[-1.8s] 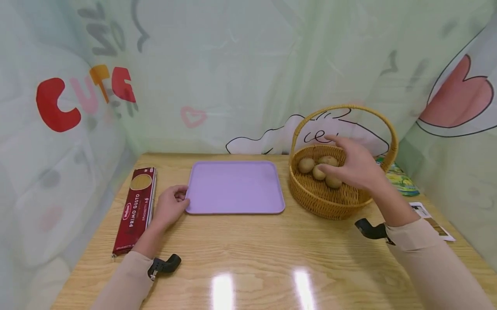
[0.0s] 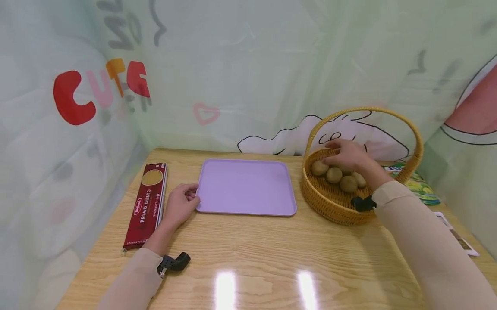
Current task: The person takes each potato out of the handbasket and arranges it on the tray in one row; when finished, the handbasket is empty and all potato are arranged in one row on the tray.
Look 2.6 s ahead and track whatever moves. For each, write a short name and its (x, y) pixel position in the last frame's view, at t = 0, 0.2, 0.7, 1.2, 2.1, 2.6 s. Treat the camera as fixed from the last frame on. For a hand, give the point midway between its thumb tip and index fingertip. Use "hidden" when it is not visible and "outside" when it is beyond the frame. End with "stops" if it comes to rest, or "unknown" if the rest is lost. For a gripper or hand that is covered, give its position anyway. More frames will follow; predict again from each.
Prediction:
round brown potato: (319, 168) (319, 168) (319, 168) (318, 169) (333, 153) (339, 157)
right hand: (334, 153) (332, 156) (328, 164) (326, 168) (341, 152) (346, 156)

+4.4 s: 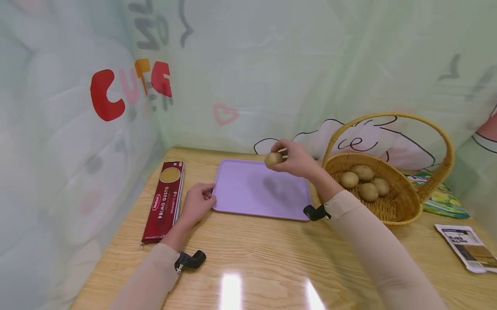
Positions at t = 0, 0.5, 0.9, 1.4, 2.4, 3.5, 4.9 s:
round brown potato: (273, 160) (255, 162) (239, 164) (230, 166) stops
right hand: (284, 161) (263, 161) (248, 163) (240, 164) (255, 165) (311, 162) (355, 174)

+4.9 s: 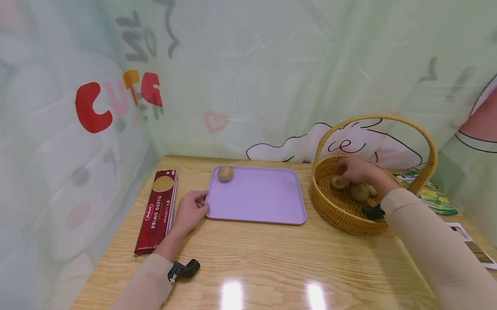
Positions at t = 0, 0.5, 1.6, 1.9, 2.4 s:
small pale potato: (339, 182) (338, 184) (334, 174) (335, 173) (324, 175)
right hand: (345, 175) (342, 181) (341, 173) (342, 172) (330, 174)

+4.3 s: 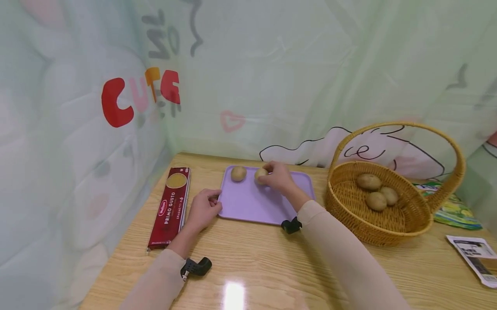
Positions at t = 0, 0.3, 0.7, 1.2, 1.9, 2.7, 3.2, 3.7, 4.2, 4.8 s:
right hand: (272, 173) (267, 170) (266, 169) (277, 167) (300, 166) (333, 170) (355, 170) (367, 162) (373, 171) (374, 179)

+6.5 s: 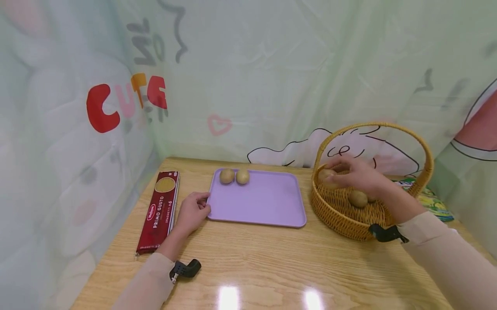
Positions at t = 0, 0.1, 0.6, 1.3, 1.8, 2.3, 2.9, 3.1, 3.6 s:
large oval brown potato: (328, 178) (324, 180) (295, 179) (268, 177) (257, 179) stops
right hand: (337, 173) (333, 174) (305, 173) (280, 170) (269, 172) (270, 170) (274, 171) (278, 168) (287, 165)

